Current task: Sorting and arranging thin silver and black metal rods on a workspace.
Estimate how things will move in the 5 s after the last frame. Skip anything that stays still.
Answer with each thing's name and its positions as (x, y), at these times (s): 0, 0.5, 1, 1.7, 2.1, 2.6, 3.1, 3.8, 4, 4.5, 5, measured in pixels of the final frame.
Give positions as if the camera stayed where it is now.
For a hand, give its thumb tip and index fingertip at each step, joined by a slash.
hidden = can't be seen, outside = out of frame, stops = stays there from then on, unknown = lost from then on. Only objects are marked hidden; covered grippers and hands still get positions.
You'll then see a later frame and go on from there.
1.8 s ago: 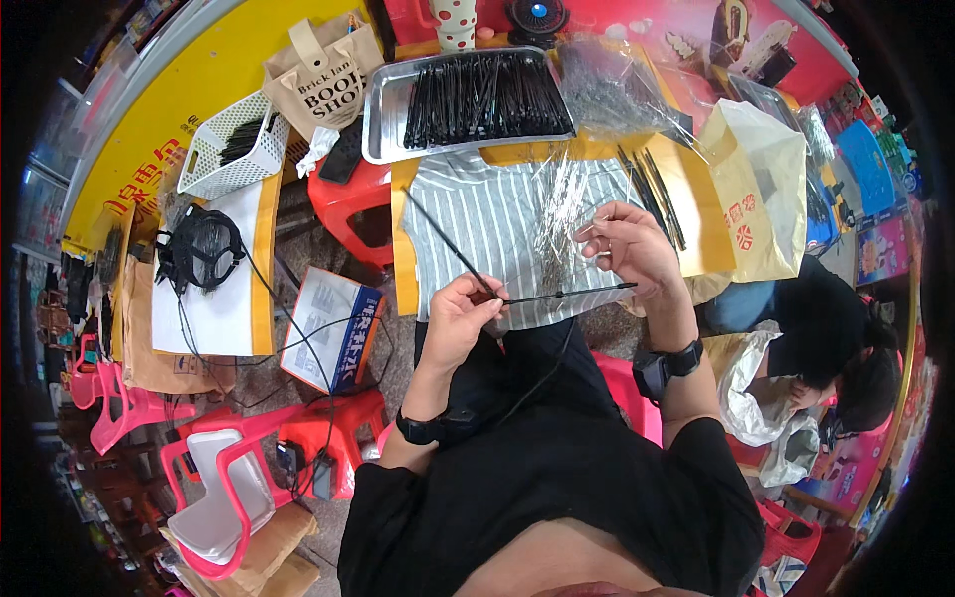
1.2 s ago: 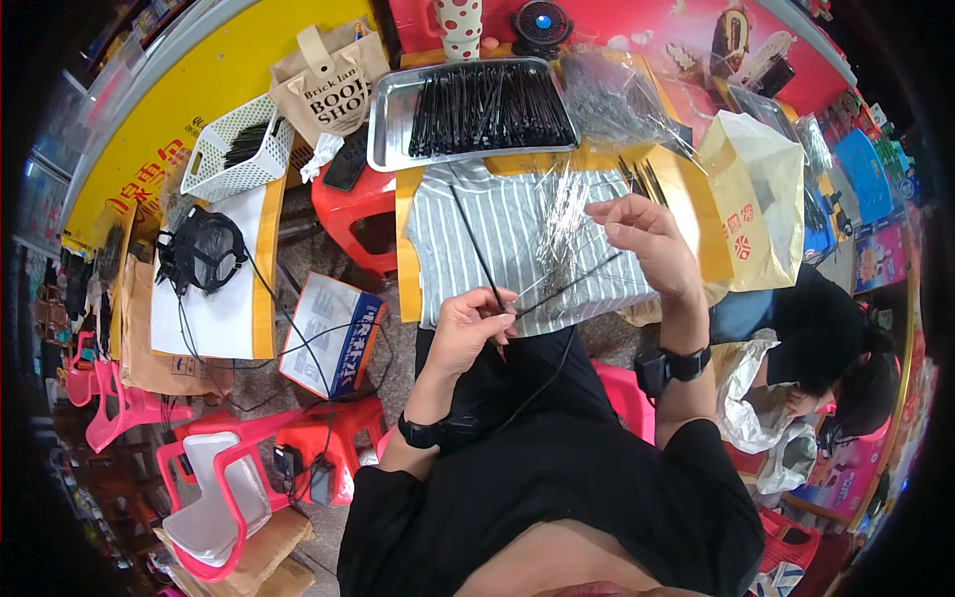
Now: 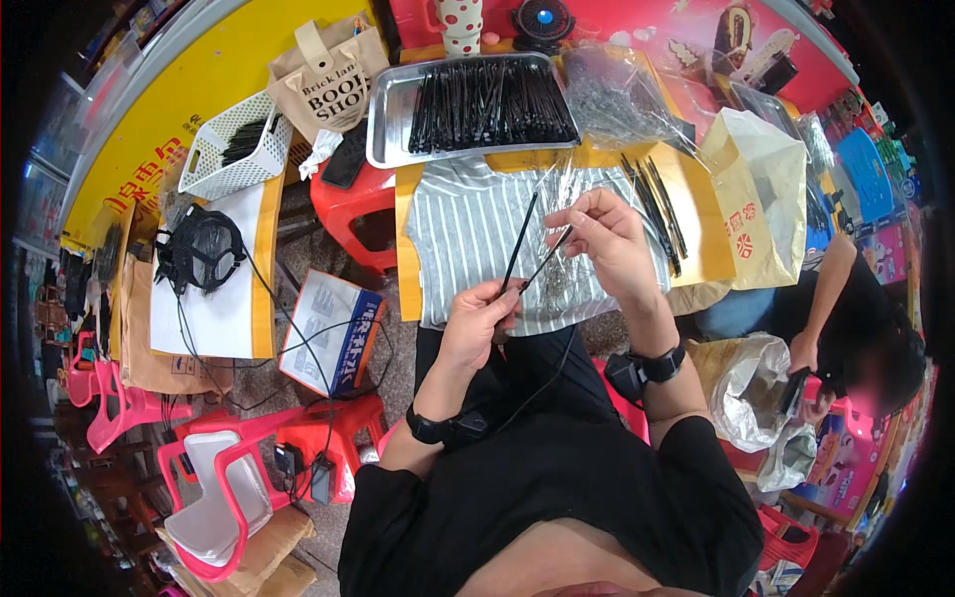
black hinged metal rod: (516, 284) (510, 282) (522, 285) (399, 105) hidden hidden hidden hidden hidden hidden hidden
black hinged metal rod: hidden hidden hidden hidden (666, 205) (677, 233) (571, 264) (548, 292) (539, 291) (527, 288) (529, 288)
left hand: (514, 292)/(523, 284) (512, 292)/(517, 283) (521, 296)/(525, 288) (405, 130)/(414, 124) (436, 155)/(437, 136) (565, 303)/(576, 295) (566, 310)/(574, 292) (540, 312)/(542, 304) (536, 311)/(537, 303) (528, 305)/(529, 297) (529, 306)/(530, 298)
right hand: (574, 214)/(571, 215) (532, 269)/(540, 245) (538, 270)/(546, 251) (578, 285)/(579, 263) (685, 244)/(688, 235) (685, 262)/(690, 240) (574, 301)/(577, 285) (556, 301)/(565, 289) (609, 293)/(613, 283) (641, 286)/(643, 282) (645, 276)/(648, 269)

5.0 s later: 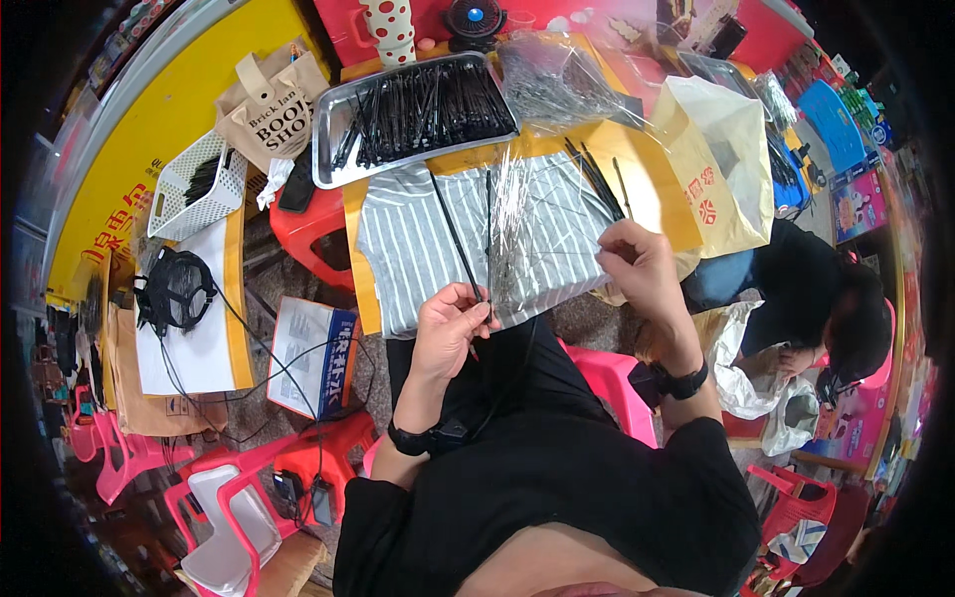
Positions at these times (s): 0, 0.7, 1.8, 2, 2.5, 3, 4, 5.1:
black hinged metal rod: (480, 287) (471, 284) (463, 281) (462, 279) (465, 282) (491, 284) (493, 296) (489, 285)
thin silver rod: hidden hidden hidden hidden (532, 194) (522, 252) (506, 275) (510, 258)
left hand: (484, 304)/(484, 296) (476, 303)/(475, 296) (474, 301)/(471, 295) (473, 300)/(471, 294) (475, 303)/(471, 297) (497, 318)/(494, 302) (496, 322)/(496, 303) (487, 307)/(486, 303)
right hand: (600, 257)/(602, 250) (524, 213)/(525, 204) (545, 198)/(543, 178) (559, 178)/(562, 163) (558, 193)/(550, 184) (530, 235)/(534, 217) (511, 262)/(509, 248) (538, 212)/(527, 223)

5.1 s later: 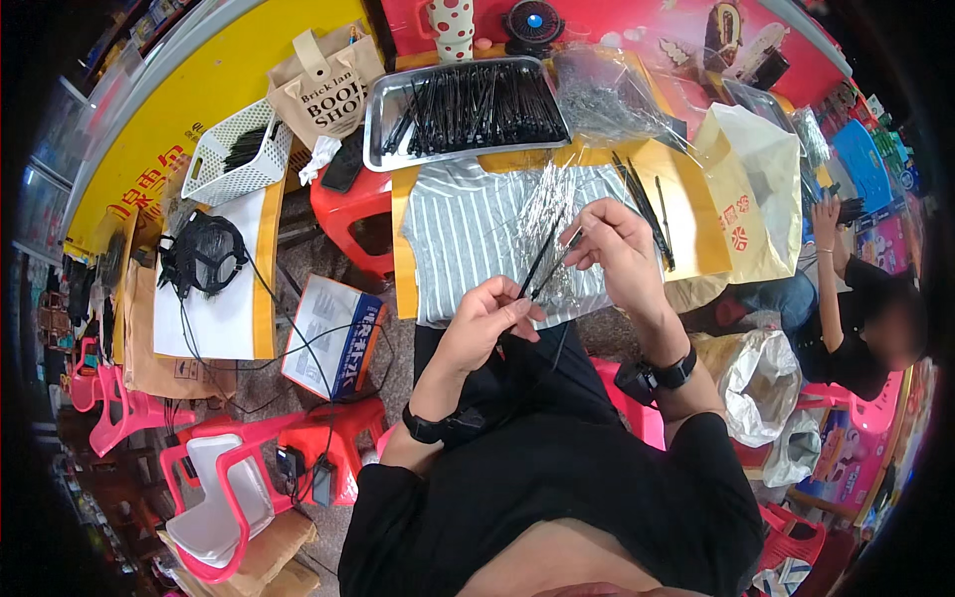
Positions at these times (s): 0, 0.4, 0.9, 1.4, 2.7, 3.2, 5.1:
black hinged metal rod: (533, 284) (530, 280) (536, 283) (535, 286) (399, 117) (405, 106) hidden
left hand: (526, 305)/(525, 302) (521, 297)/(524, 295) (527, 302)/(532, 293) (531, 309)/(532, 291) (395, 147)/(401, 128) (405, 127)/(403, 116) (569, 295)/(575, 297)
right hand: (588, 219)/(576, 228) (592, 224)/(578, 229) (584, 244)/(580, 232) (550, 279)/(554, 266) (571, 278)/(573, 261) (650, 265)/(652, 260) (666, 231)/(674, 215)

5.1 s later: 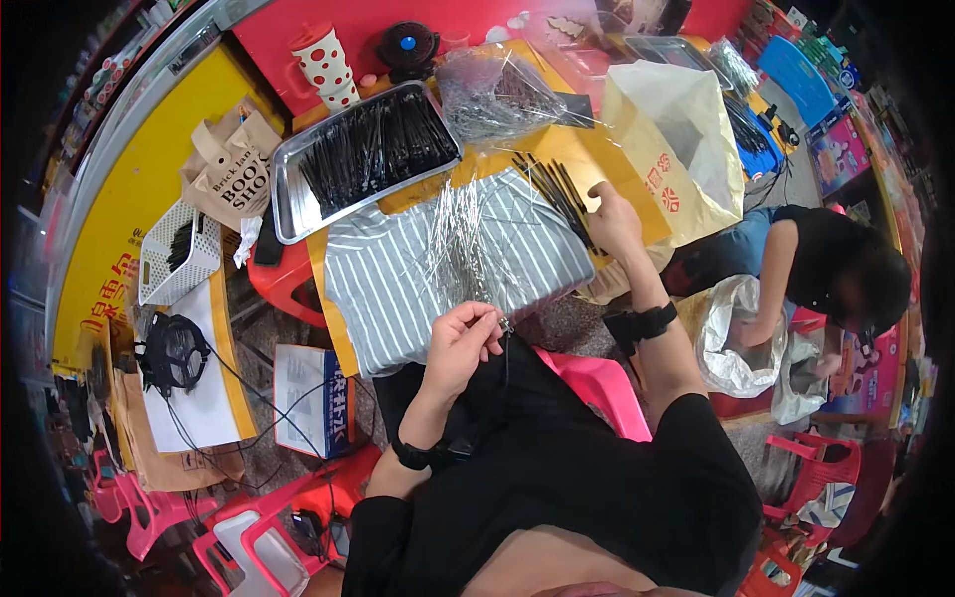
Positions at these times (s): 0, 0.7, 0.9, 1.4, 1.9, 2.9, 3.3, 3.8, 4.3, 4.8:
black hinged metal rod: hidden (552, 268) (500, 296) (471, 286) (439, 302) (448, 324) (451, 325) (453, 326) (458, 330) (447, 322)
thin silver rod: hidden (515, 225) (500, 256) (473, 270) (482, 308) (490, 297) (465, 311) (464, 315) (465, 319) (468, 300)
left hand: (493, 315)/(501, 316) (501, 308)/(514, 307) (499, 315)/(512, 315) (482, 325)/(489, 322) (452, 340)/(446, 318) (458, 347)/(450, 330) (455, 350)/(449, 325) (455, 351)/(450, 328) (455, 353)/(452, 332) (434, 351)/(432, 338)
right hand: (592, 214)/(596, 195) (555, 253)/(561, 226) (508, 289)/(510, 269) (484, 301)/(484, 301) (517, 279)/(508, 282) (510, 284)/(500, 267) (476, 291)/(463, 294) (474, 295)/(462, 297) (473, 295)/(461, 299) (504, 259)/(492, 270)

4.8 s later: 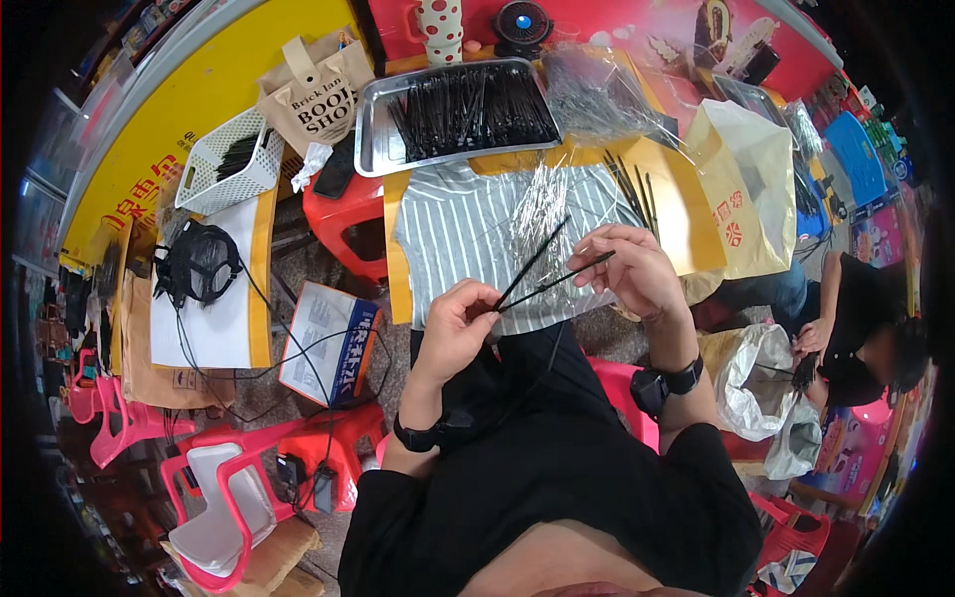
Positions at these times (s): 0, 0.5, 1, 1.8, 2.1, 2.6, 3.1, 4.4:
black hinged metal rod: (522, 290) (546, 300) (544, 314) (522, 288) (522, 288) (522, 289) (519, 288) hidden
thin silver rod: (552, 272) (568, 273) (574, 289) (554, 266) (550, 262) (549, 267) hidden hidden
left hand: (496, 317)/(499, 304) (514, 330)/(523, 308) (538, 327)/(537, 322) (524, 310)/(522, 307) (522, 308)/(527, 301) (520, 308)/(528, 300) (523, 302)/(530, 298) (419, 163)/(415, 143)
right hand: (596, 241)/(582, 249) (600, 245)/(583, 251) (589, 248)/(578, 257) (583, 254)/(577, 256) (581, 243)/(575, 249) (567, 249)/(564, 237) (533, 287)/(542, 268) (659, 244)/(663, 229)

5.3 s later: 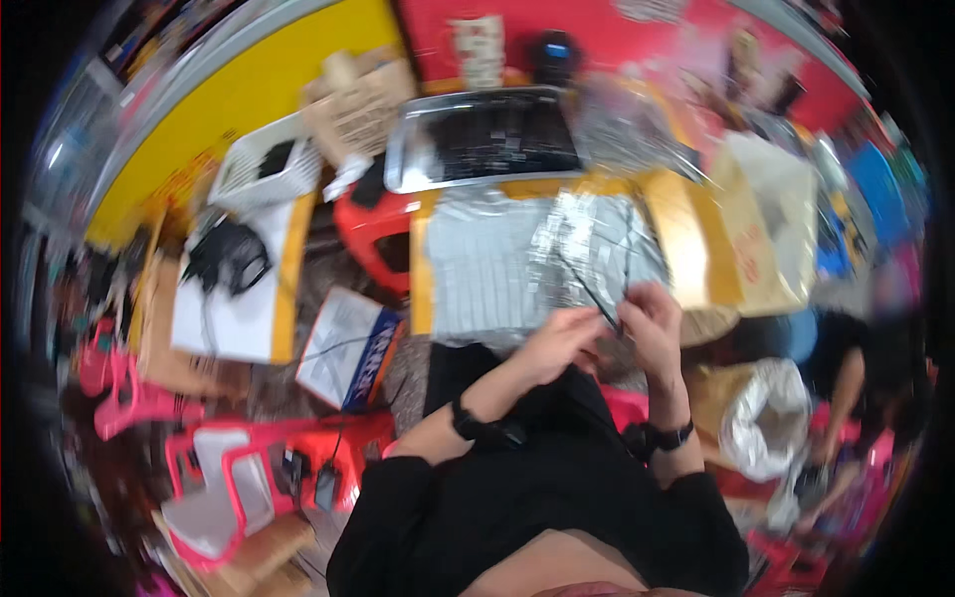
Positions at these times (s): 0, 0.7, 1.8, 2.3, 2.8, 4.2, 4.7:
black hinged metal rod: (612, 316) (642, 317) (591, 324) (531, 310) (535, 319) (553, 323) (551, 323)
thin silver rod: hidden hidden hidden (618, 245) (628, 253) (572, 294) (580, 295)
left hand: (595, 324)/(607, 319) (617, 336)/(626, 329) (575, 317)/(586, 303) (528, 305)/(537, 290) (534, 314)/(543, 290) (551, 330)/(560, 302) (546, 330)/(556, 304)
right hand: (626, 304)/(630, 296) (641, 266)/(637, 259) (636, 254)/(639, 243) (630, 266)/(629, 252) (634, 291)/(629, 281) (585, 282)/(585, 270) (595, 279)/(594, 273)

